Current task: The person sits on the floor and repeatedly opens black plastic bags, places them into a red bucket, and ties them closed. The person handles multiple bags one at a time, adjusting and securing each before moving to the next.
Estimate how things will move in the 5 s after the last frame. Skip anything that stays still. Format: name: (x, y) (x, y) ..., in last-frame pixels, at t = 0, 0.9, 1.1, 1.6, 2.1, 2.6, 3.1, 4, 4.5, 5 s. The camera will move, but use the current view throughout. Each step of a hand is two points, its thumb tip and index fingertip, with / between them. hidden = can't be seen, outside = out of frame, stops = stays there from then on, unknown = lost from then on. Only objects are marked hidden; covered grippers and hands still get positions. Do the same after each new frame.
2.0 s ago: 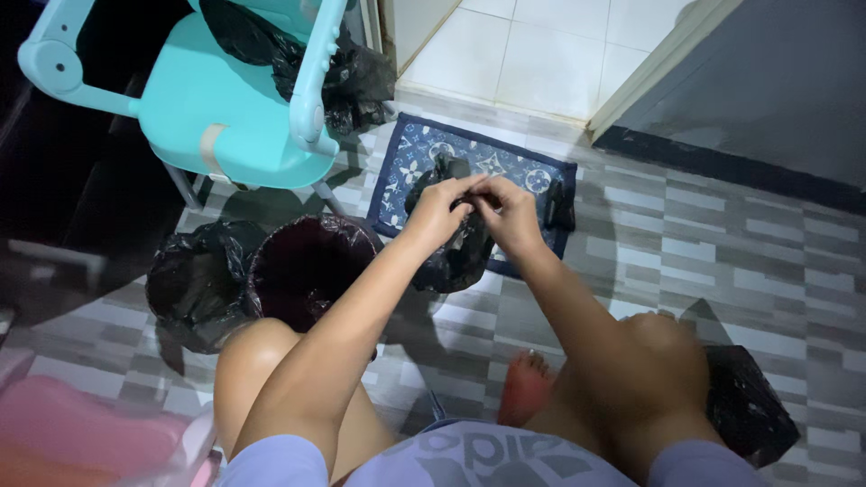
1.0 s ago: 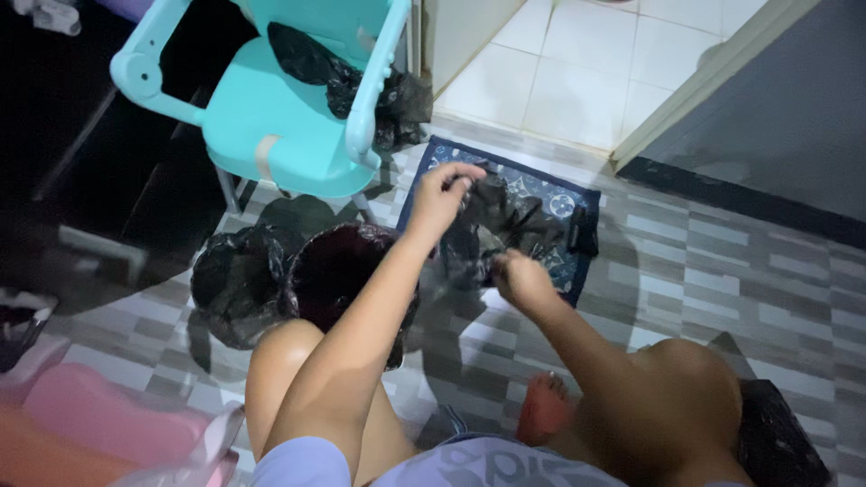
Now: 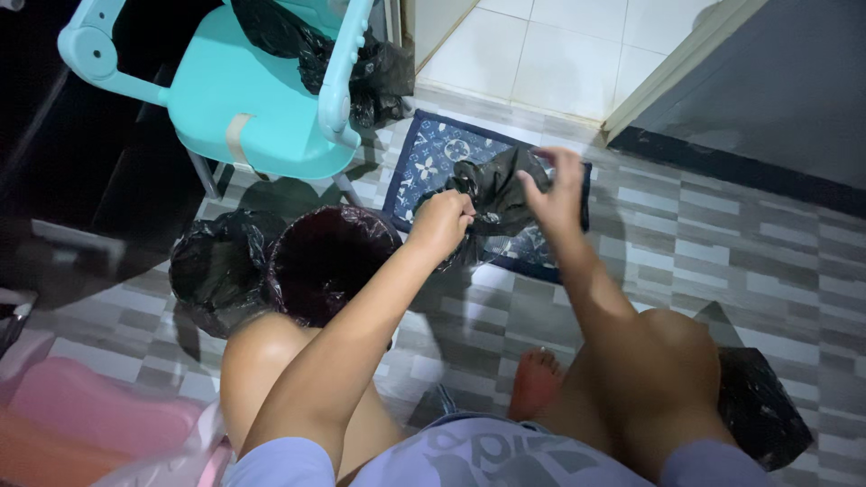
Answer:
filled black plastic bag: (484, 203) (475, 221) (495, 226) (471, 233) (476, 218) (472, 232) (512, 237) (793, 253) (828, 299) (689, 368)
left hand: (470, 219)/(467, 214) (470, 214)/(473, 204) (486, 234)/(493, 226) (471, 208)/(472, 200) (482, 187)/(489, 180) (460, 205)/(467, 180) (492, 165)/(492, 136) (703, 123)/(716, 100) (752, 238)/(782, 222) (682, 370)/(728, 339)
right hand: (524, 175)/(540, 156) (504, 185)/(499, 183) (513, 186)/(508, 178) (487, 215)/(472, 207) (456, 230)/(458, 199) (497, 210)/(488, 194) (526, 171)/(517, 143) (739, 128)/(742, 118) (812, 266)/(785, 258) (698, 363)/(710, 359)

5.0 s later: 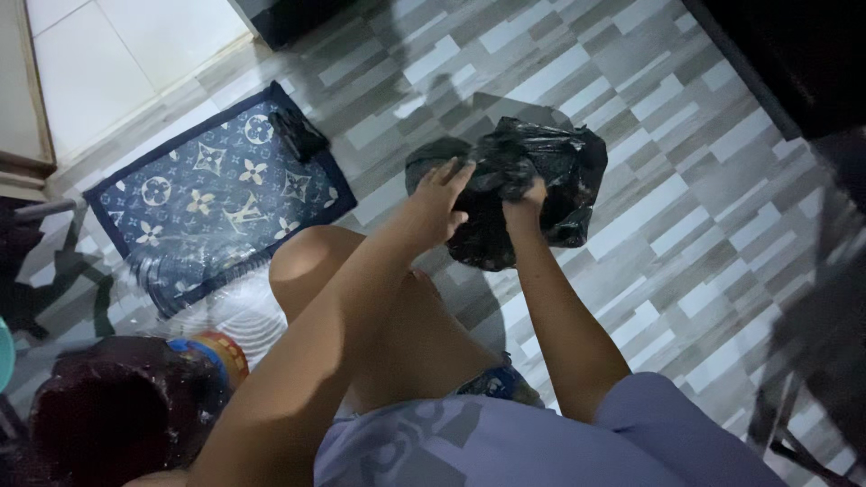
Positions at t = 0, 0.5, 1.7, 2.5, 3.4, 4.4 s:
filled black plastic bag: (490, 196) (491, 198) (546, 173) stops
empty black plastic bag: hidden hidden hidden outside (76, 210) (225, 202)
left hand: (463, 218)/(469, 160) (452, 213)/(451, 151) (69, 319)/outside (15, 341)/outside (30, 305)/outside outside
right hand: (506, 176)/(512, 163) (547, 171)/(582, 170) (22, 327)/outside (22, 259)/outside outside (154, 86)/(139, 76)

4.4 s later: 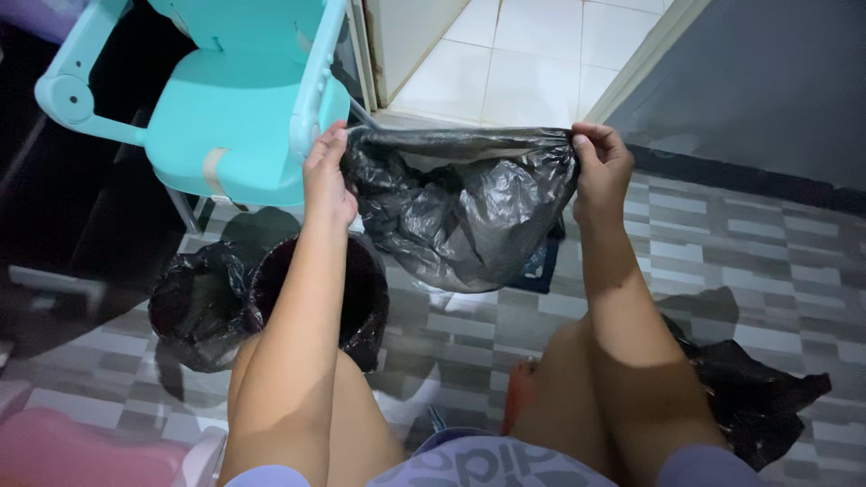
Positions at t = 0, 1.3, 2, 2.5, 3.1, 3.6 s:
empty black plastic bag: (460, 203) (453, 194) (479, 152) (437, 199) (416, 191) (440, 218)
left hand: (342, 129)/(346, 120) (356, 209)/(354, 180) (469, 204)/(423, 136) (404, 208)/(426, 156) (361, 182)/(360, 158) (416, 178)/(416, 165)
right hand: (578, 138)/(576, 127) (557, 200)/(560, 194) (463, 238)/(454, 221) (471, 215)/(485, 120) (495, 197)/(486, 167) (437, 205)/(432, 196)

